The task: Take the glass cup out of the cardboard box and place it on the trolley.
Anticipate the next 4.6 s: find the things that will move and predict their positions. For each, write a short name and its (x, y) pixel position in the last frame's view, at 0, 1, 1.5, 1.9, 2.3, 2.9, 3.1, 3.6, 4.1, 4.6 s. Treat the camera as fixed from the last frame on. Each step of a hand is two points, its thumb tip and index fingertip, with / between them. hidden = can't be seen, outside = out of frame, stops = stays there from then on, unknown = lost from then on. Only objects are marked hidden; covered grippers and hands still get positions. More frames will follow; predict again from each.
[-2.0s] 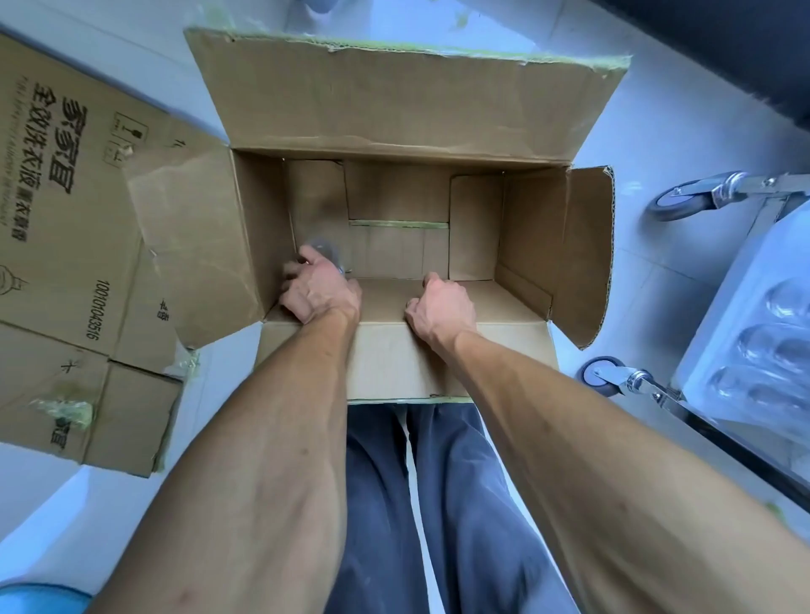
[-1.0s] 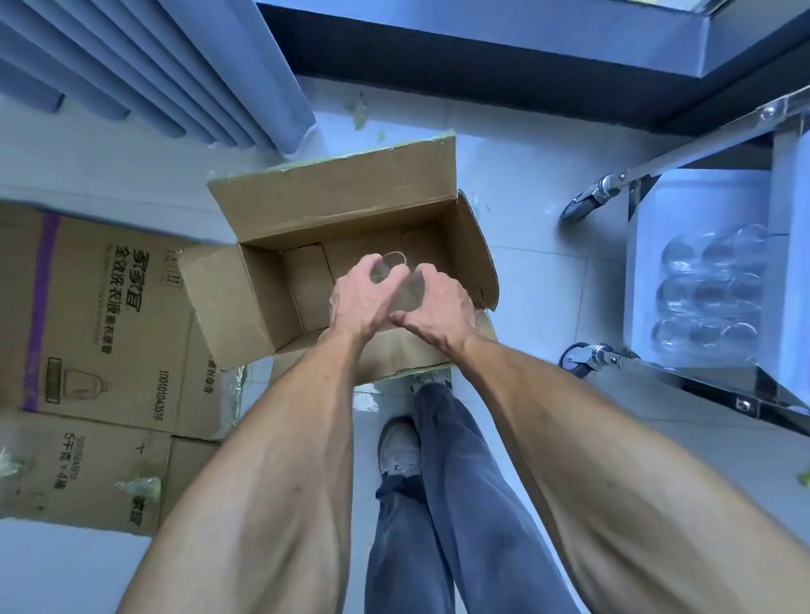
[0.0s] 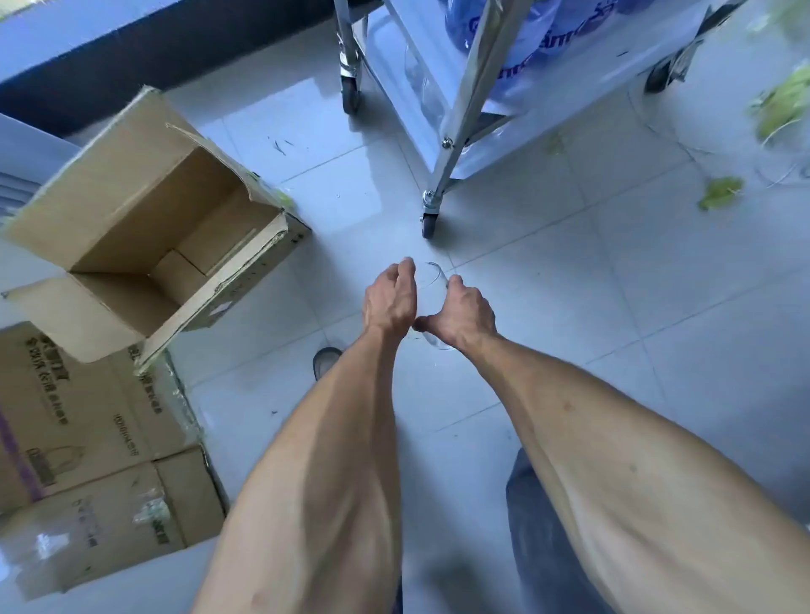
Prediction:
clear glass cup: (433, 301) (639, 164) (692, 99) (647, 72) (607, 61) (589, 59) (587, 58) (573, 55) (569, 64) (569, 64)
left hand: (405, 265)/(409, 292) (562, 203)/(535, 205) (622, 127)/(585, 136) (585, 126)/(577, 130) (543, 111)/(502, 132) (540, 107)/(492, 138) (538, 109)/(491, 141) (531, 120)/(488, 140) (536, 121)/(492, 140) (537, 185)/(512, 197)
right hand: (416, 322)/(449, 295) (607, 203)/(636, 174) (663, 142)/(679, 104) (614, 113)/(633, 84) (570, 89)/(591, 51) (564, 91)/(576, 54) (560, 90)/(575, 52) (551, 80)/(566, 36) (558, 96)/(566, 63) (581, 148)/(574, 129)

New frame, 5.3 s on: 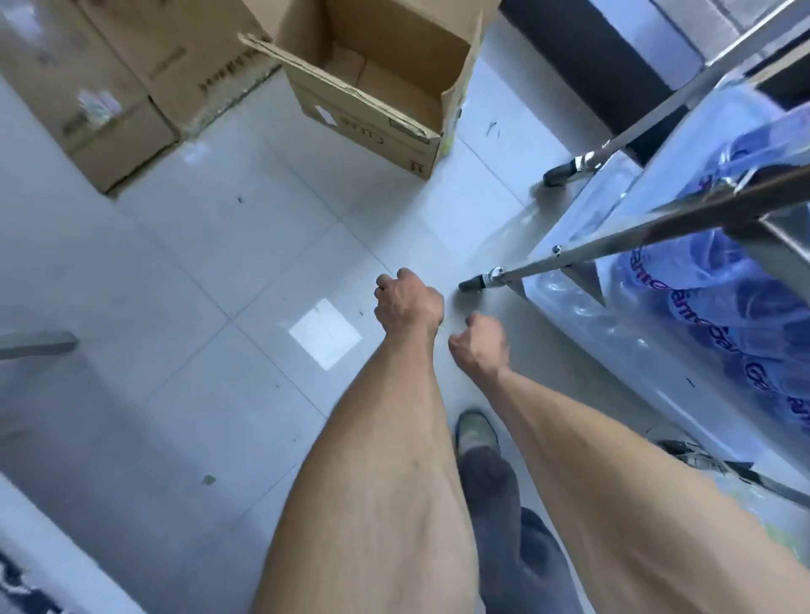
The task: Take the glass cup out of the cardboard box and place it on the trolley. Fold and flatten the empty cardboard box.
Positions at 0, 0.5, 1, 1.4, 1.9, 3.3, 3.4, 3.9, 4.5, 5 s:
left hand: (416, 293)/(404, 285) (314, 146)/(299, 149) (270, 152)/(256, 158) (229, 214)/(218, 222) (158, 328)/(151, 336) outside outside (34, 404)/(14, 403) (105, 170)/(88, 161) (108, 203)/(96, 197)
right hand: (469, 336)/(467, 328) (383, 179)/(386, 174) (326, 162)/(330, 159) (289, 198)/(289, 195) (210, 279)/(210, 268) (1, 590)/outside (13, 571)/(5, 545) (110, 337)/(111, 318) (185, 141)/(197, 130) (169, 210)/(186, 205)

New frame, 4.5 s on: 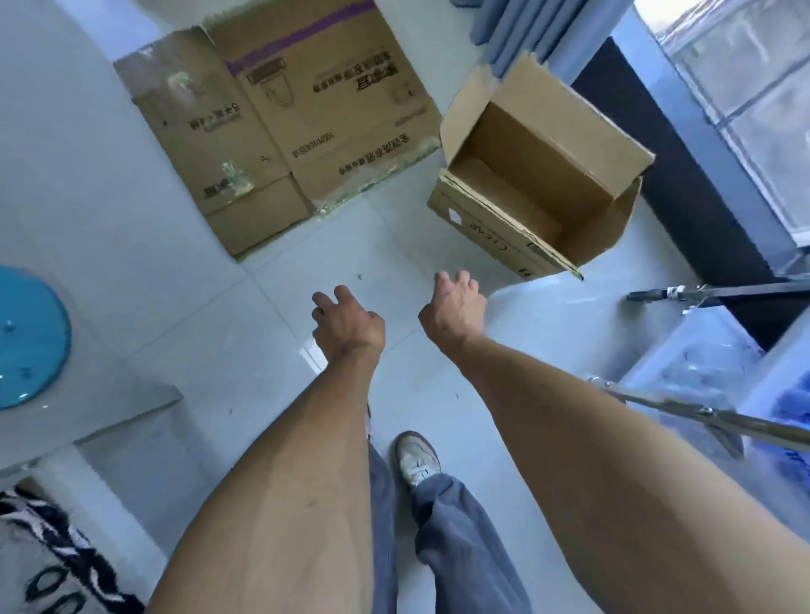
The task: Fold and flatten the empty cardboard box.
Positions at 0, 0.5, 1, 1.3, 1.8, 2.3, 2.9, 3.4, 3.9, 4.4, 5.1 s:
cardboard box with yellow tape: (532, 177) (532, 177) (532, 177) (532, 177) (532, 177) (532, 177) (532, 177) (532, 177) (532, 177) (532, 177) (499, 196)
black-handled scissors: (48, 592) (48, 592) (48, 592) (48, 592) (75, 514) (278, 392) (499, 281) (550, 247) (545, 216) (570, 220) (564, 243)
left hand: (363, 315)/(341, 300) (350, 338)/(331, 325) (200, 448)/(175, 449) (93, 524)/(29, 553) (109, 514)/(71, 497) (265, 400)/(265, 389) (471, 259)/(470, 254) (554, 206)/(561, 207) (535, 174)/(530, 180) (534, 212)/(536, 198) (523, 237)/(543, 218)
right hand: (442, 302)/(443, 286) (399, 347)/(400, 335) (268, 438)/(270, 421) (225, 474)/(225, 459) (211, 486)/(213, 468) (305, 392)/(305, 354) (524, 283)/(515, 286) (561, 250)/(556, 254) (561, 227)/(555, 231) (585, 234)/(576, 238) (580, 251)/(573, 260)

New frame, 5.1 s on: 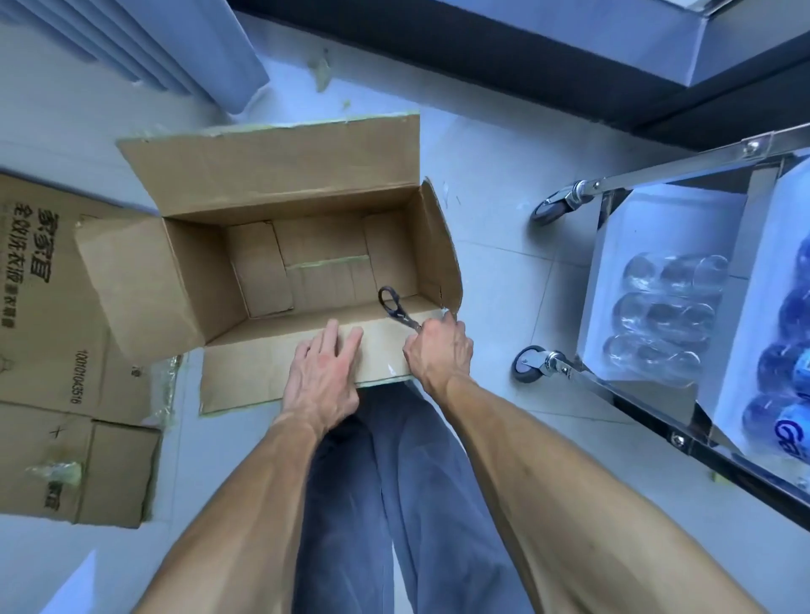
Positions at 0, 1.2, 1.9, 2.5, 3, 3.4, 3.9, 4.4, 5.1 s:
cardboard box with yellow tape: (304, 268) (283, 285) (290, 277) (259, 275) (297, 212) (300, 239) (297, 227) (311, 221) (335, 221)
black-handled scissors: (405, 315) (403, 169) (334, 271) (339, 247) (413, 171) (350, 153) (212, 69) (231, 60) (294, 128)
left hand: (347, 387)/(354, 328) (240, 201)/(251, 147) (277, 344)/(278, 360) (214, 328)/(221, 326) (351, 281)/(366, 214) (284, 267)/(242, 250) (222, 154)/(159, 164) (246, 157)/(173, 157) (264, 155)/(181, 140)
right hand: (424, 334)/(428, 333) (406, 196)/(414, 218) (344, 284)/(359, 297) (354, 265)/(358, 291) (416, 197)/(420, 218) (357, 191)/(369, 209) (258, 119)/(261, 133) (284, 132)/(270, 77) (327, 169)/(321, 144)

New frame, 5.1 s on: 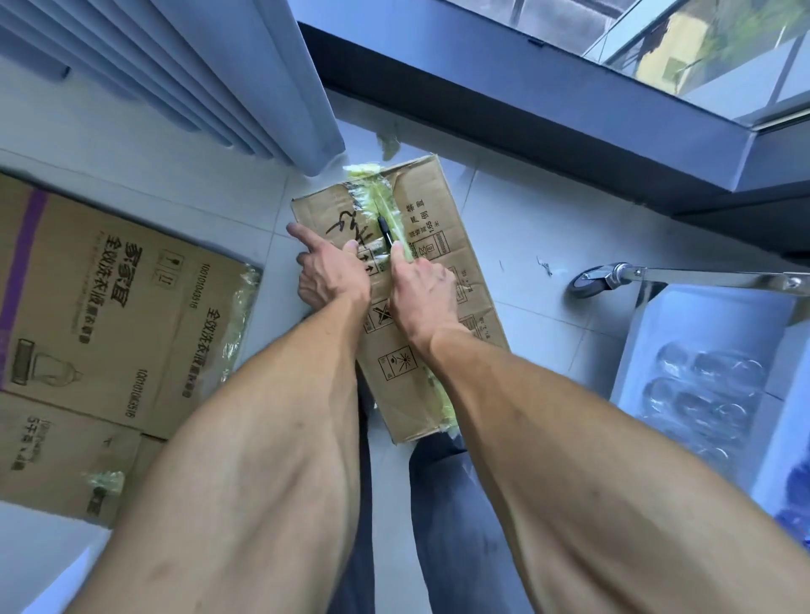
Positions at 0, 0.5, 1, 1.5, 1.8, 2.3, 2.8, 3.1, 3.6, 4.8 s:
cardboard box with yellow tape: (399, 297) (423, 314) (411, 313) (404, 330) (431, 338) (463, 358) (446, 384) (454, 381) (463, 392) (463, 392)
black-handled scissors: (387, 238) (427, 273) (436, 369) (433, 446) (461, 464) (469, 474) (452, 501) (502, 519) (516, 463) (486, 430)
left hand: (347, 241)/(281, 225) (410, 355)/(380, 371) (392, 357)/(355, 366) (379, 372)/(343, 382) (395, 393)/(364, 373) (464, 417)/(382, 382) (439, 443)/(362, 408) (438, 432)/(368, 410) (441, 467)/(449, 476) (448, 455)/(464, 452)
right hand: (405, 265)/(401, 240) (446, 293)/(440, 304) (451, 389)/(446, 390) (445, 473)/(442, 479) (477, 498)/(474, 493) (476, 510)/(473, 509) (468, 537)/(460, 524) (500, 558)/(497, 548) (501, 472)/(499, 464) (470, 441)/(474, 443)

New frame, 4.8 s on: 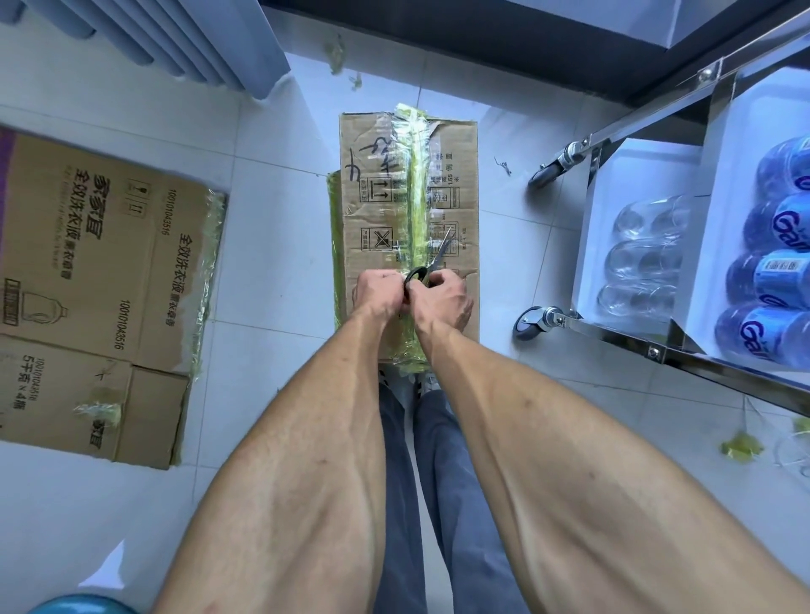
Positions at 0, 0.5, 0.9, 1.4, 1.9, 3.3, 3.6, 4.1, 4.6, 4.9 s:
cardboard box with yellow tape: (409, 238) (408, 237) (417, 231) (428, 225) (426, 228) (425, 256) (428, 257) (426, 259) (425, 260) (423, 266)
black-handled scissors: (430, 266) (430, 270) (443, 228) (458, 180) (466, 186) (447, 152) (449, 157) (445, 157) (438, 156) (438, 179)
left hand: (397, 294)/(413, 293) (369, 265)/(365, 246) unknown
right hand: (416, 277)/(421, 282) (418, 287)/(432, 268) unknown

